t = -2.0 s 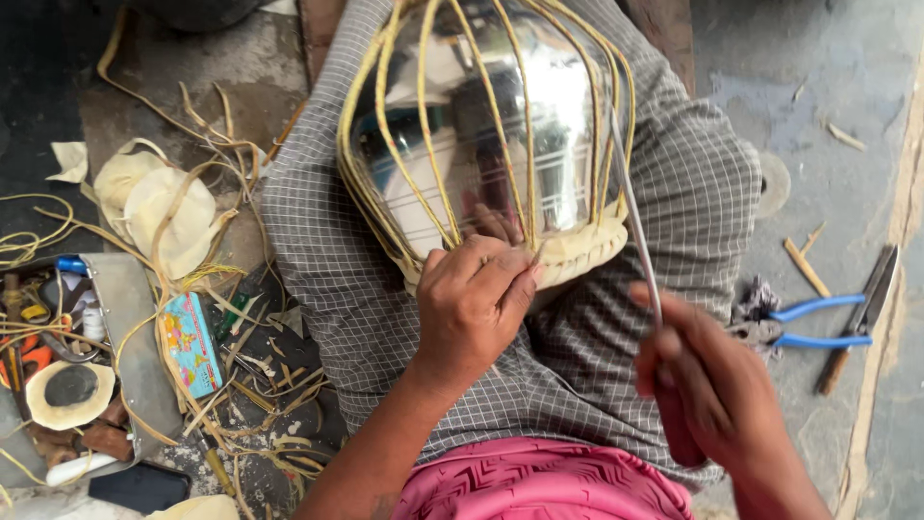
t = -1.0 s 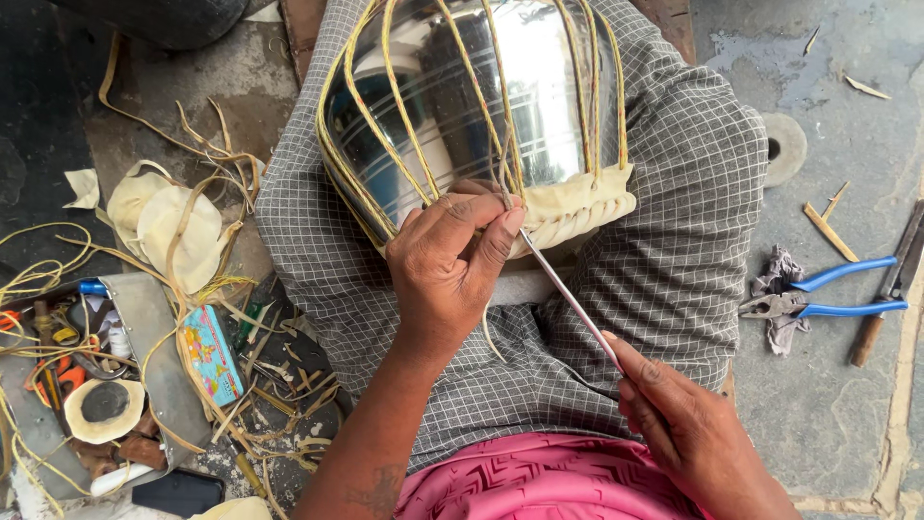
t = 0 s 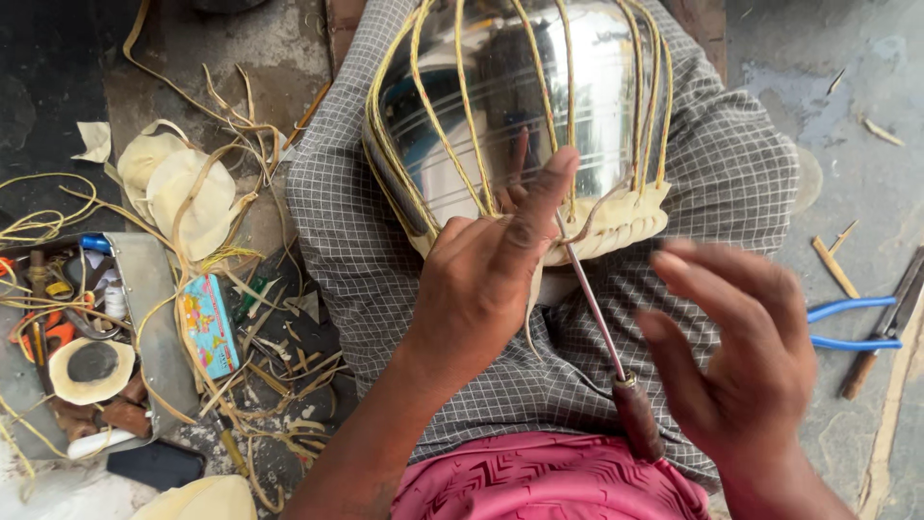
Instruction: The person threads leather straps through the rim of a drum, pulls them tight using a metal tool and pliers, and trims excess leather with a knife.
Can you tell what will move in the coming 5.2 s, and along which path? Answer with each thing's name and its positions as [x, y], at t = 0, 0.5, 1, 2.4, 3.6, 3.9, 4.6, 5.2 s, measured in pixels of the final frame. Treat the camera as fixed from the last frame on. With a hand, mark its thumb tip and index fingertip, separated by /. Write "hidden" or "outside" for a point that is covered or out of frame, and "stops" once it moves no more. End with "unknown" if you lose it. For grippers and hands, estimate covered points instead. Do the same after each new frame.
shiny metal drum with leather head and cords: [517, 123] [490, 128] [489, 132] [476, 135] [512, 145] [518, 146] [512, 146] [480, 143]
long metal awl with wooden handle: [609, 347] [609, 347] [609, 347] hidden [644, 377] [626, 354] [578, 327] [591, 345]
thin pale leather lacing strap: [537, 282] [552, 251] [549, 255] [544, 259] [536, 249] [529, 246] [509, 281] [485, 271]
left hand: [543, 234]/[554, 170] [556, 254]/[549, 236] [528, 234]/[514, 232] [543, 229]/[516, 237] [525, 269]/[519, 257] [525, 256]/[516, 249] [519, 292]/[512, 266] [466, 277]/[468, 259]
right hand: [623, 316]/[649, 267] [562, 243]/[579, 230] [591, 243]/[601, 240] unknown

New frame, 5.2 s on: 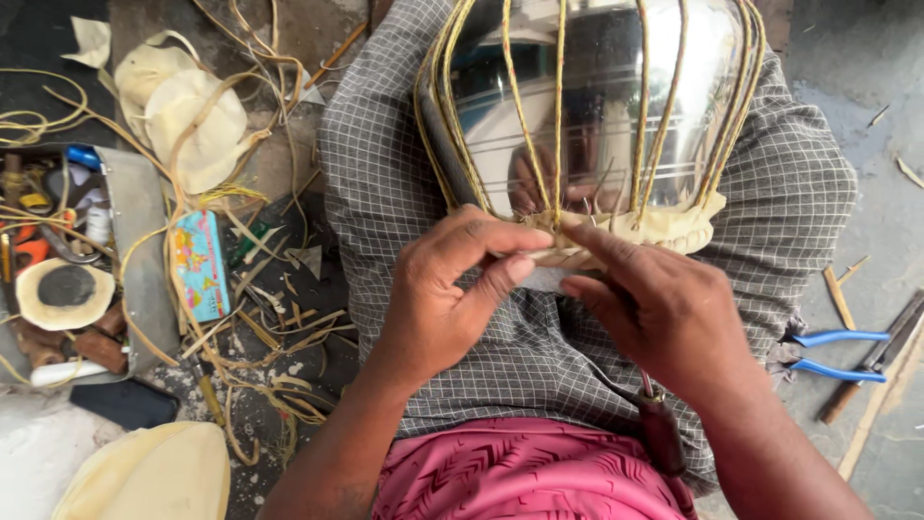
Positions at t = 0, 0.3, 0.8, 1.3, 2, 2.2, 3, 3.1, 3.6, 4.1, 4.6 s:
shiny metal drum with leather head and cords: [585, 116] [576, 110] [577, 111] [573, 117] [554, 115] [555, 116] [565, 118] [568, 113] [569, 119] [579, 118] [583, 118]
long metal awl with wooden handle: [641, 361] [641, 361] [641, 361] [641, 361] [641, 361] [641, 361] [641, 361] [641, 361] [641, 361] [619, 338] [613, 331]
thin pale leather lacing strap: [549, 257] [608, 276] [615, 288] [595, 274] [600, 273] [602, 274] [599, 262] [598, 263] [599, 265] [604, 277] [605, 269]
left hand: [538, 261]/[544, 242] [615, 275]/[628, 205] [641, 283]/[642, 255] [575, 247]/[568, 245] [578, 241]/[565, 243] [579, 239]/[566, 245] [585, 235]/[570, 235] [584, 234]/[571, 234] [581, 235]/[571, 228] [582, 229]/[570, 228] [586, 214]/[576, 217]
right hand: [578, 278]/[580, 218] [620, 271]/[632, 258] [668, 267]/[679, 263] [602, 257]/[605, 223] [625, 248]/[616, 230] [611, 242]/[613, 218] [598, 241]/[603, 212] [597, 240]/[602, 211] [621, 283]/[650, 257] [597, 407]/[625, 370] [595, 405]/[619, 372]

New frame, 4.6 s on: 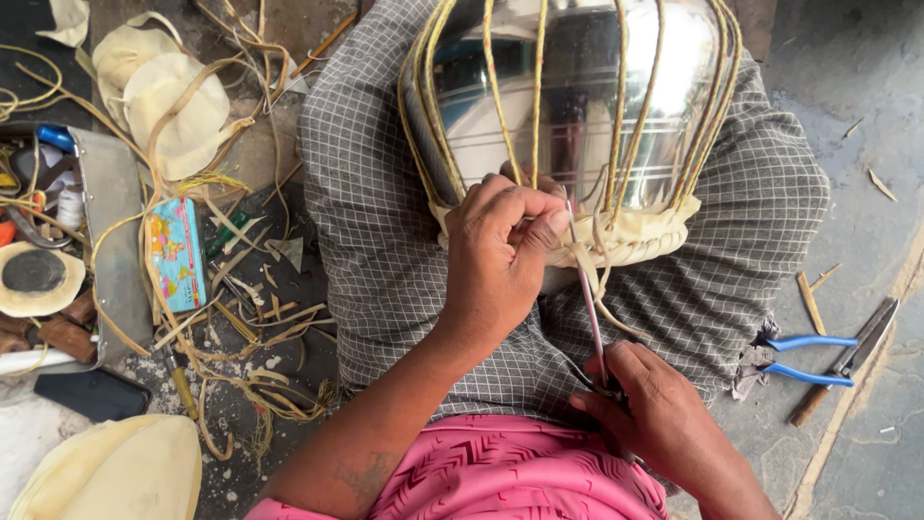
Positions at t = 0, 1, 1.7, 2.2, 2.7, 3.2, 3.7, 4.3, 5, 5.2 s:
shiny metal drum with leather head and cords: [567, 116] [564, 118] [561, 116] [558, 117] [557, 121] [570, 109] [568, 104] [556, 118] [541, 115] [548, 124]
long metal awl with wooden handle: [595, 329] [596, 331] [596, 331] [596, 331] [600, 335] [612, 296] [625, 260] [702, 279] [709, 282] [674, 385]
thin pale leather lacing strap: [586, 266] [580, 268] [585, 270] [590, 255] [589, 280] [580, 272] [565, 271] [584, 283] [574, 273] [578, 277]
left hand: [569, 211]/[559, 214] [580, 241]/[560, 224] [583, 249]/[571, 223] [582, 250]/[568, 211] [599, 259]/[588, 245] [567, 219]/[553, 218] [564, 259]/[546, 257] [553, 252]/[571, 249] [556, 258]/[561, 244] [558, 256]/[556, 241]
right hand: [576, 402]/[601, 370] [632, 336]/[628, 309] [590, 232]/[598, 215] [592, 220]/[609, 215] [602, 354]/[607, 339] [742, 492]/[738, 500] [568, 285]/[564, 279] [630, 334]/[604, 332] [687, 364]/[661, 306] [695, 440]/[673, 384]

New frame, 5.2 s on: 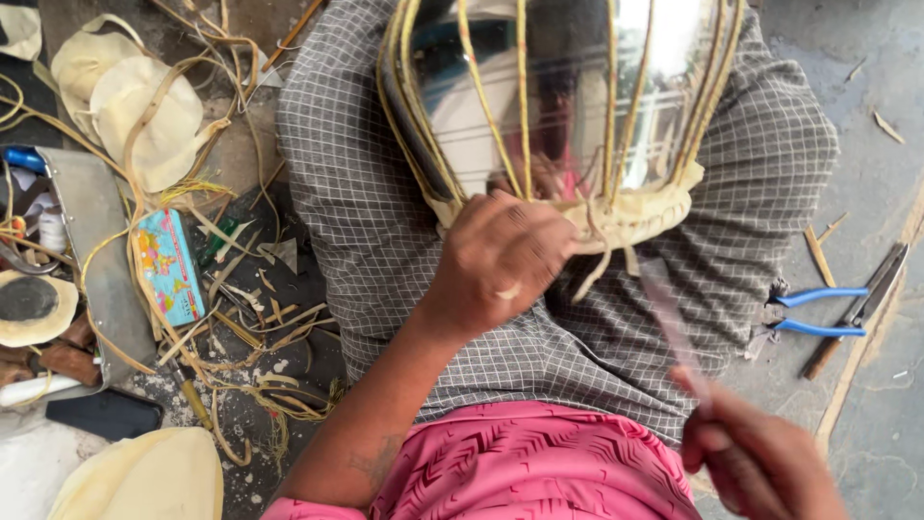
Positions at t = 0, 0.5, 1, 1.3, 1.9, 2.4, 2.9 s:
shiny metal drum with leather head and cords: [557, 104] [578, 113] [566, 109] [580, 114] [553, 113] [563, 108] [557, 105]
long metal awl with wooden handle: [693, 368] [614, 344] [595, 326] [604, 321] [603, 338] stops
thin pale leather lacing strap: [595, 267] [563, 201] [567, 251] [578, 242] [546, 288] [562, 244] [562, 230]
left hand: [572, 246]/[570, 231] [566, 218]/[549, 215] [563, 252]/[561, 231] [570, 260]/[567, 228] [575, 287]/[561, 246] [548, 244]/[544, 239] [560, 233]/[546, 226]
right hand: [715, 423]/[691, 366] [636, 401]/[627, 339] [620, 392]/[615, 318] [614, 366]/[613, 318] [569, 306]/[571, 288] [586, 246]/[596, 232] [584, 235]/[591, 210]

